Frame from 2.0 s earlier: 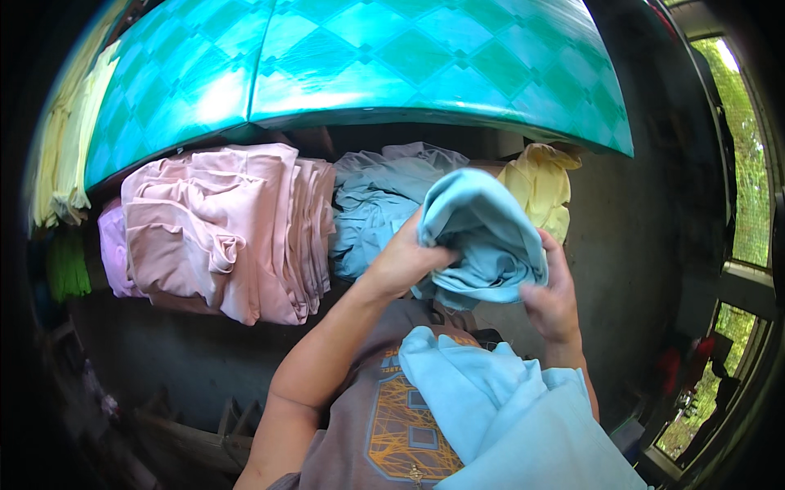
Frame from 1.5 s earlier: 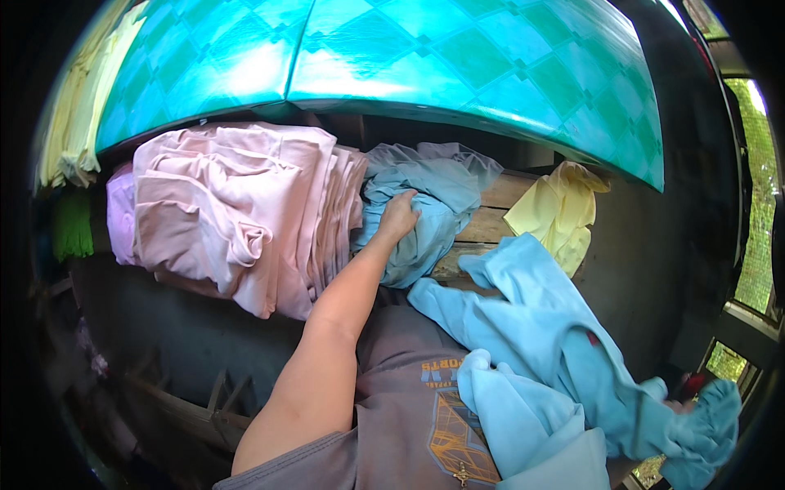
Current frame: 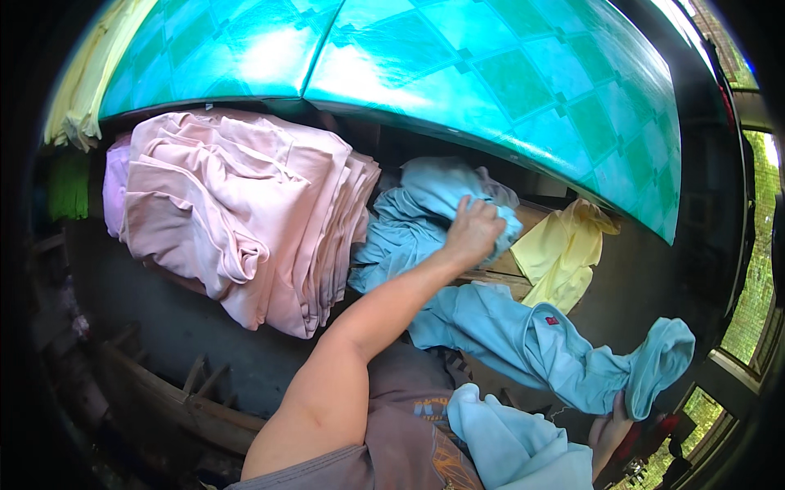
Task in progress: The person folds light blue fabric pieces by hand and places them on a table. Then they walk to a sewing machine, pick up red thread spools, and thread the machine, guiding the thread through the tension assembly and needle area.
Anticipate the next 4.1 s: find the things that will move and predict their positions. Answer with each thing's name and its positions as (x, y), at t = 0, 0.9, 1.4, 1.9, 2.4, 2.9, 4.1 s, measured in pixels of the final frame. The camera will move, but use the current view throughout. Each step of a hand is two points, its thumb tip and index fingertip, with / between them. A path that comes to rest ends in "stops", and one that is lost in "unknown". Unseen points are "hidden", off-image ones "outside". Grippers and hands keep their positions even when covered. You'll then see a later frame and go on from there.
light blue garment: (491, 312) (459, 292) (375, 273) (339, 291) (530, 362) (446, 260) (515, 317)
left hand: (490, 232)/(495, 230) (331, 302)/(307, 293) (158, 274)/(164, 289) (156, 334)/(131, 300) (220, 274)/(219, 285) (361, 182)/(368, 174) (522, 377)/(525, 358)

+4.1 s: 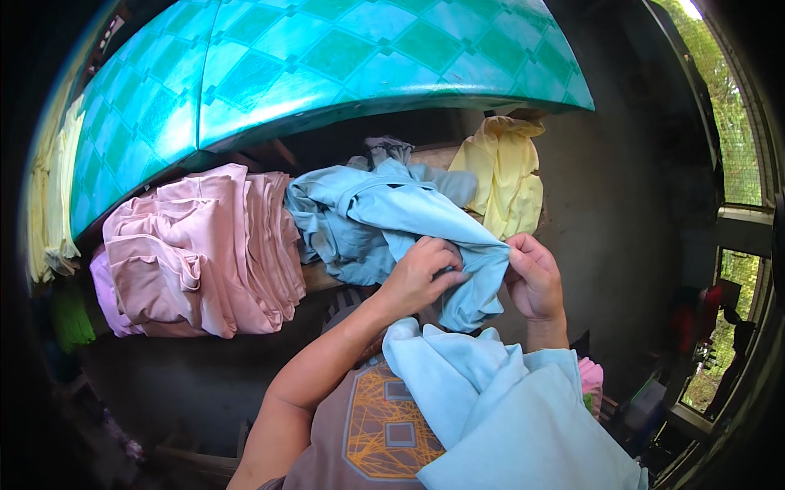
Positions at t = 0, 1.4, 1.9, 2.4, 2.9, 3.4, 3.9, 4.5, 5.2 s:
light blue garment: (411, 227) (362, 234) (358, 236) (343, 229) (344, 235) (344, 229) (339, 239) (385, 242) (417, 235)
left hand: (460, 284)/(456, 266) (353, 267)/(348, 250) (357, 275)/(353, 229) (378, 277)/(378, 269) (381, 306)/(380, 310) (376, 267)/(371, 255) (303, 251)/(307, 250) (380, 194)/(379, 188) (474, 270)/(466, 274)
right hand: (516, 251)/(507, 249) (461, 248)/(459, 240) (474, 238)/(475, 230) (441, 260)/(436, 254) (442, 263)/(441, 261) (425, 254)/(421, 233) (426, 259)/(422, 248) (523, 301)/(523, 292) (602, 353)/(604, 348)

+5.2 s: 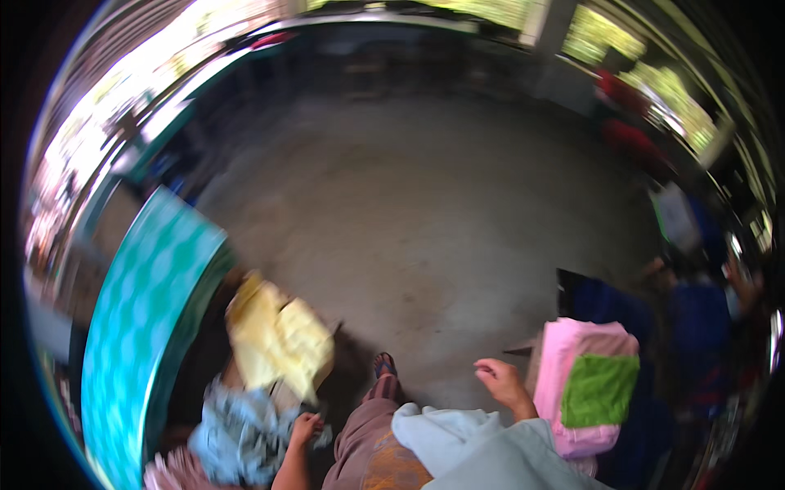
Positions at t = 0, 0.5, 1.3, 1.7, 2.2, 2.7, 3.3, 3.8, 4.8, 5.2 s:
left hand: (318, 415)/(319, 421) (417, 215)/(414, 219) (514, 184)/(512, 188) (587, 123)/(586, 124) (579, 145)/(577, 146) (632, 121)/(630, 122) (643, 149)/(642, 150) (668, 165)/(667, 166) (684, 153)/(683, 153) (681, 130)/(681, 130)
right hand: (479, 373)/(479, 364) (565, 288)/(566, 286) (612, 198)/(612, 199) (630, 205)/(630, 208) (649, 162)/(650, 164) (657, 162)/(658, 165) (678, 174)/(678, 177) (698, 183)/(698, 184) (695, 171)/(695, 170) (685, 155)/(684, 154)

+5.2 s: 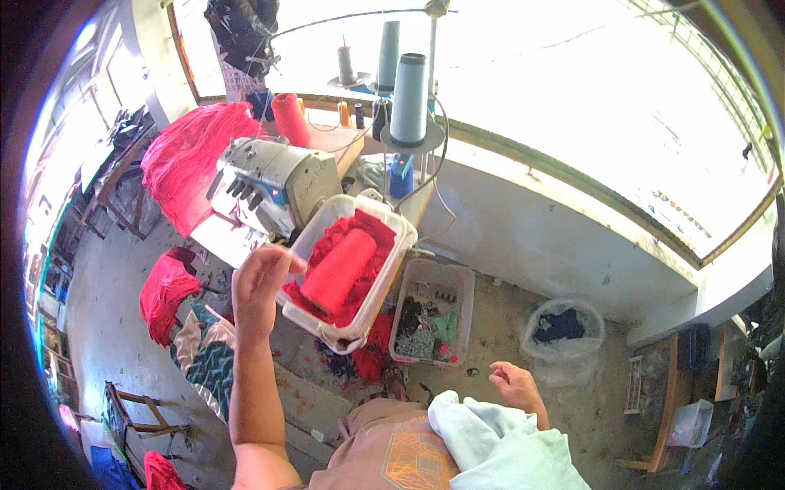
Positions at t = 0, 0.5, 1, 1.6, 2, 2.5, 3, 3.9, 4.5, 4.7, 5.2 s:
left hand: (285, 259)/(290, 257) (384, 99)/(360, 92) (373, 98)/(374, 101) (380, 7)/(382, 14) (383, 19)/(384, 26) (367, 78)/(371, 76) (350, 66)/(350, 71) (354, 29)/(353, 35) (354, 35)/(358, 39) (374, 40)/(375, 46) (360, 31)/(367, 32)
right hand: (494, 379)/(496, 368) (508, 257)/(505, 249) (498, 139)/(488, 134) (403, 47)/(406, 55) (447, 3)/(447, 17) (477, 59)/(462, 65) (538, 175)/(533, 178) (459, 81)/(459, 86) (379, 62)/(380, 66) (380, 49)/(386, 57) (383, 48)/(383, 53)

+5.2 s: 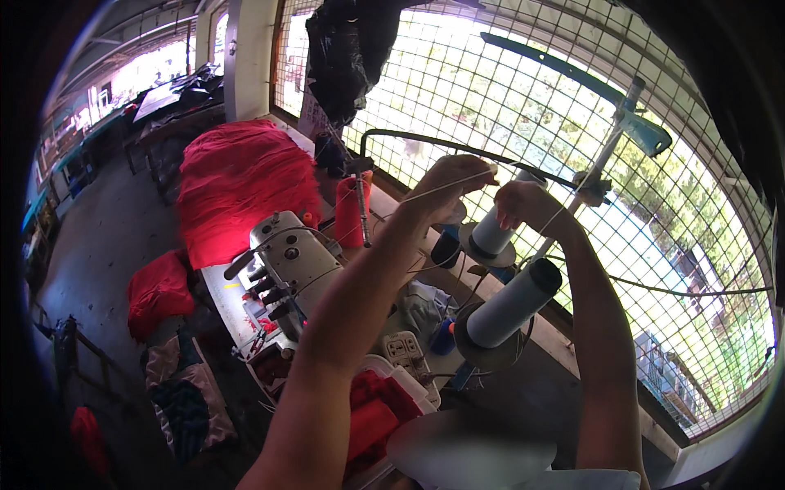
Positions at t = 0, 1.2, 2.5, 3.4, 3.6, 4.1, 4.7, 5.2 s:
large pale blue thread cone: (513, 304) (513, 304) (513, 304) (513, 304) (513, 304) (526, 290) (636, 355) (644, 413)
large pale blue thread cone: (499, 224) (499, 224) (499, 224) (499, 224) (499, 224) (499, 224) (499, 224) (510, 207)
small grey thread cone with orange core: (445, 183) (445, 183) (445, 183) (445, 183) (445, 183) (455, 153) (499, 203) (487, 190)
left hand: (489, 172)/(495, 173) (435, 215)/(429, 213) (412, 168)/(413, 171) (429, 211)/(416, 204) (455, 184)/(427, 162) (469, 160)/(445, 133) (528, 221)/(532, 168) (520, 195)/(516, 165)
right hand: (502, 202)/(499, 207) (554, 247)/(556, 231) (435, 181)/(430, 192) (412, 337)/(427, 288) (579, 324)/(601, 287) (530, 285)/(585, 247) (684, 349)/(701, 315) (676, 422)/(697, 385)

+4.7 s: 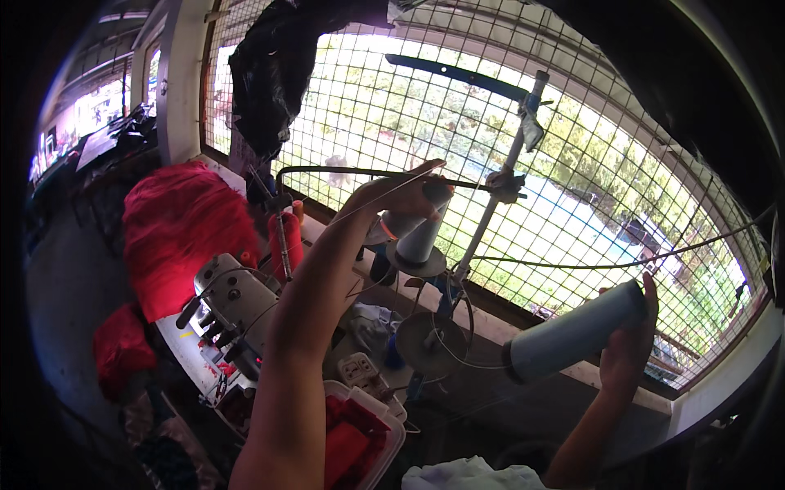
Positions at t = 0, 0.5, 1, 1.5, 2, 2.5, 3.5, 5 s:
large pale blue thread cone: (574, 332) (605, 383) (597, 384) (617, 388) (619, 412) outside hidden hidden
large pale blue thread cone: (423, 230) (419, 216) (392, 191) (357, 285) outside hidden hidden hidden
small grey thread cone with orange core: (407, 214) (393, 204) (351, 217) (360, 327) outside hidden hidden hidden
left hand: (439, 226)/(438, 173) (427, 202)/(422, 173) (368, 207)/(351, 175) (356, 303)/(326, 275) outside unknown
right hand: (624, 316)/(639, 277) (642, 382)/(655, 341) (635, 376)/(649, 342) (644, 375)/(643, 342) (622, 402)/(636, 373) outside unknown

